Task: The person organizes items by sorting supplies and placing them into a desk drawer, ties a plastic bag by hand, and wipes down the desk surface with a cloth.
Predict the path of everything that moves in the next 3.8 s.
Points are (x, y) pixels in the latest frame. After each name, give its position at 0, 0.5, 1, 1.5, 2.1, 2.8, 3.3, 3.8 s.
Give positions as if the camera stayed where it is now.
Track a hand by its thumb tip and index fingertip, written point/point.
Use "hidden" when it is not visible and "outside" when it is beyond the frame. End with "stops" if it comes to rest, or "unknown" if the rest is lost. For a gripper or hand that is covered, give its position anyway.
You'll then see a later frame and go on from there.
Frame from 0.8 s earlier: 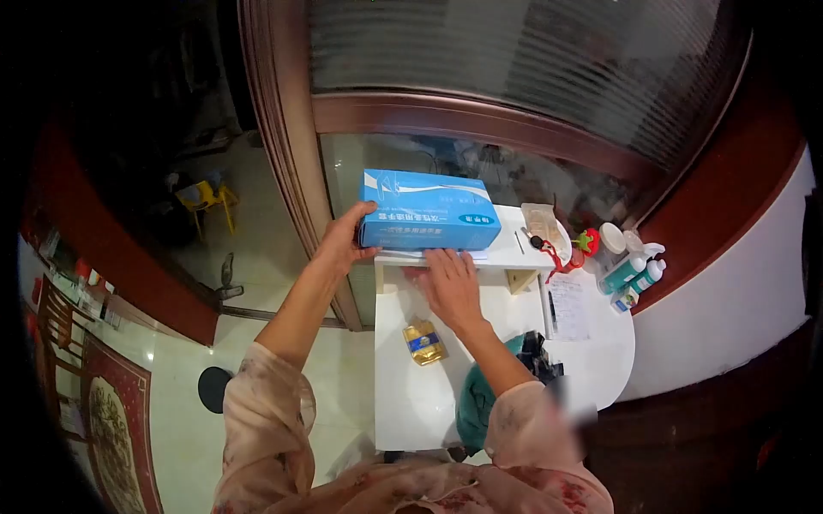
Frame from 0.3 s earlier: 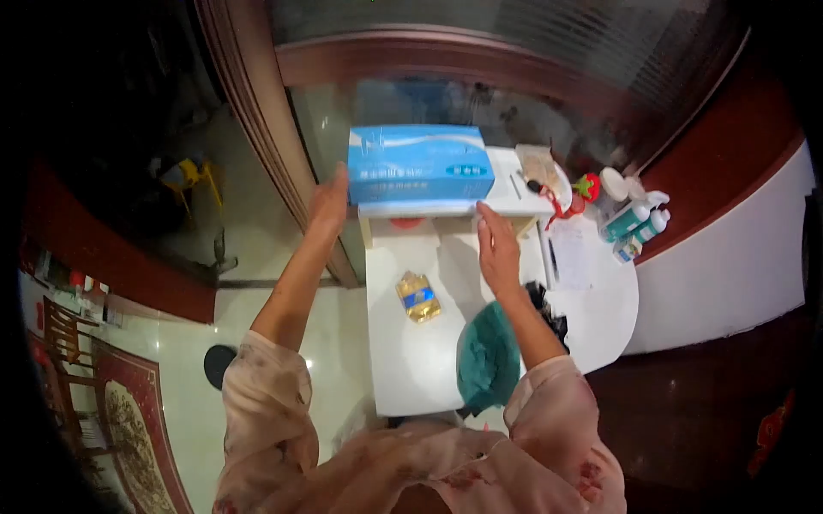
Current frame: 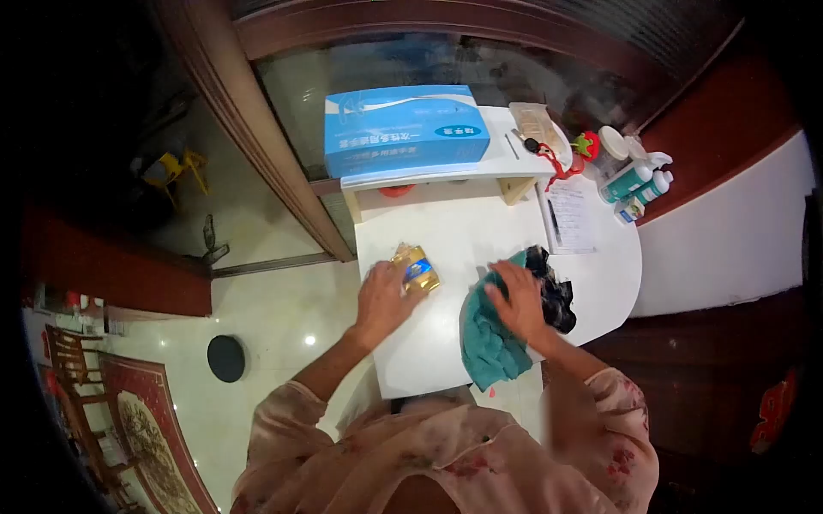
gold and blue packet: (415, 270) (418, 216) stops
green cloth: (492, 329) (488, 312) (490, 329) (486, 302) (549, 342) (435, 294) stops
black plaid cloth: (552, 292) (552, 292) (577, 319) (611, 373) (611, 403) (584, 420) (526, 437) (495, 476)
left hand: (419, 291)/(407, 264) (440, 275)/(441, 255) (489, 345)/(499, 318) (499, 307)/(505, 294) (575, 351)/(581, 346) (543, 401)/(542, 395) (403, 448)/(394, 442) (369, 477)/(371, 474)
right hand: (491, 290)/(496, 266) (492, 311)/(492, 293) (566, 324)/(566, 312) (625, 357)/(616, 350) (631, 381)/(615, 375) (584, 405)/(579, 388) (502, 438)/(501, 431) (466, 488)/(468, 485)

